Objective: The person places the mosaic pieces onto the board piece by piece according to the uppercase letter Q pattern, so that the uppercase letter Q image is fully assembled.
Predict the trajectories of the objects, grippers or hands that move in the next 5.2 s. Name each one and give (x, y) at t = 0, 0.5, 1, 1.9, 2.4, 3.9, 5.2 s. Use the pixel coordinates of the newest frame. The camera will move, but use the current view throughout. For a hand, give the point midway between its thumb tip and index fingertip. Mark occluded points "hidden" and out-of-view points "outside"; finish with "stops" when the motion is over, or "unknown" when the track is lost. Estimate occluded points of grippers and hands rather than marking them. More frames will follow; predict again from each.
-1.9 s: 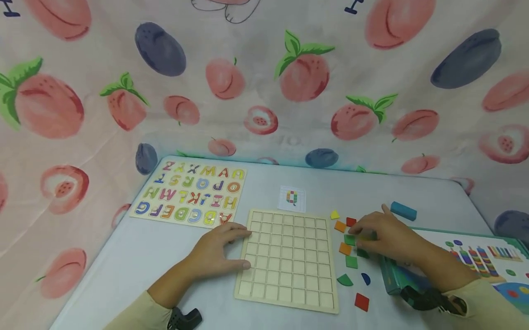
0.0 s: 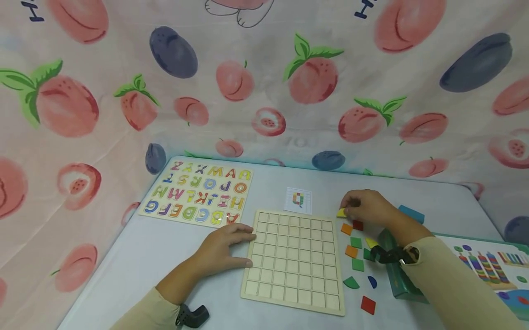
yellow triangular mosaic piece: (341, 214) (337, 211) (325, 209) (292, 221) (283, 227) stops
right hand: (344, 209) (339, 207) (328, 205) (296, 217) (287, 223) (293, 229) (358, 217)

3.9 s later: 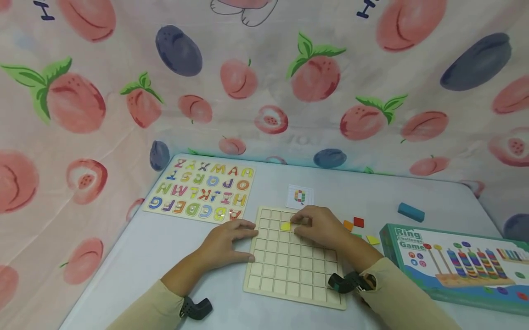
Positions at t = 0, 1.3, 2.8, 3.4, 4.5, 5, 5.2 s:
red square mosaic piece: (359, 222) (359, 222) (360, 221) (343, 216) (298, 223) (295, 227) (296, 227)
right hand: (295, 226) (360, 214) (357, 217) (340, 210) (299, 219) (295, 224) (294, 225)

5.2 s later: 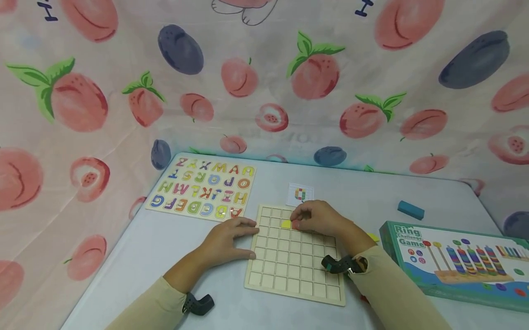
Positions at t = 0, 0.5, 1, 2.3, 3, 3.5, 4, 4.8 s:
yellow triangular mosaic piece: (374, 238) (374, 238) hidden (371, 238) (370, 233) (361, 230) (341, 228) (310, 227)
right hand: (294, 223) (295, 223) (298, 222) (360, 228) (366, 236) (356, 224) (338, 222) (309, 220)

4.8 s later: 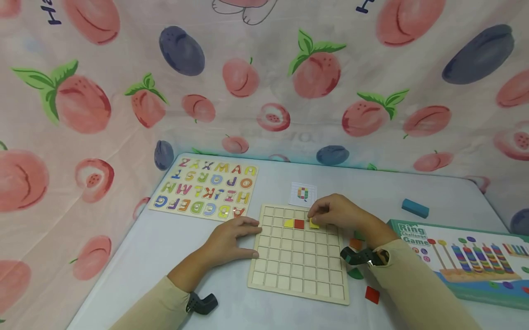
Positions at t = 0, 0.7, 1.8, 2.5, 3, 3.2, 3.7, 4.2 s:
green square mosaic piece: (359, 235) (359, 235) (359, 235) (359, 235) (358, 233) (355, 233) (343, 229) (315, 230)
right hand: (312, 219) (308, 222) (335, 220) (356, 230) (359, 232) (356, 230) (345, 224) (318, 225)

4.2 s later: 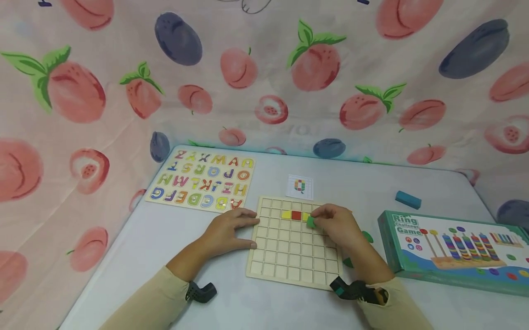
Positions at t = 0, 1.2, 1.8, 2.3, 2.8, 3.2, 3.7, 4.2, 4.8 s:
green square mosaic piece: (356, 246) (356, 246) (356, 246) (356, 246) (356, 246) (356, 247) (355, 249) (347, 244) (321, 236)
right hand: (314, 217) (310, 225) (312, 228) (332, 230) (356, 242) (357, 245) (356, 248) (352, 240) (325, 231)

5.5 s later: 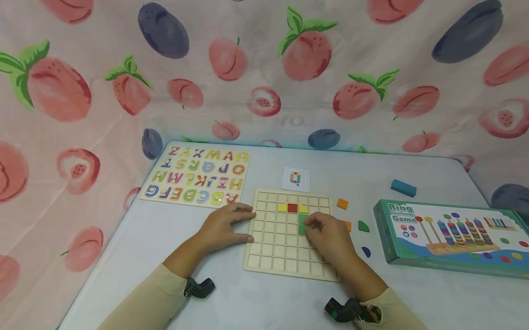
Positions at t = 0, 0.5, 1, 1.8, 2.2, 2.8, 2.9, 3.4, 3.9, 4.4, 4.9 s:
orange square mosaic piece: (348, 225) (348, 225) (348, 225) (348, 225) (346, 226) (335, 221) (330, 219) (303, 212) (285, 215) (281, 217) (281, 217)
right hand: (307, 227) (306, 230) (313, 226) (344, 223) (346, 227) (333, 219) (329, 217) (302, 212) (283, 215) stops

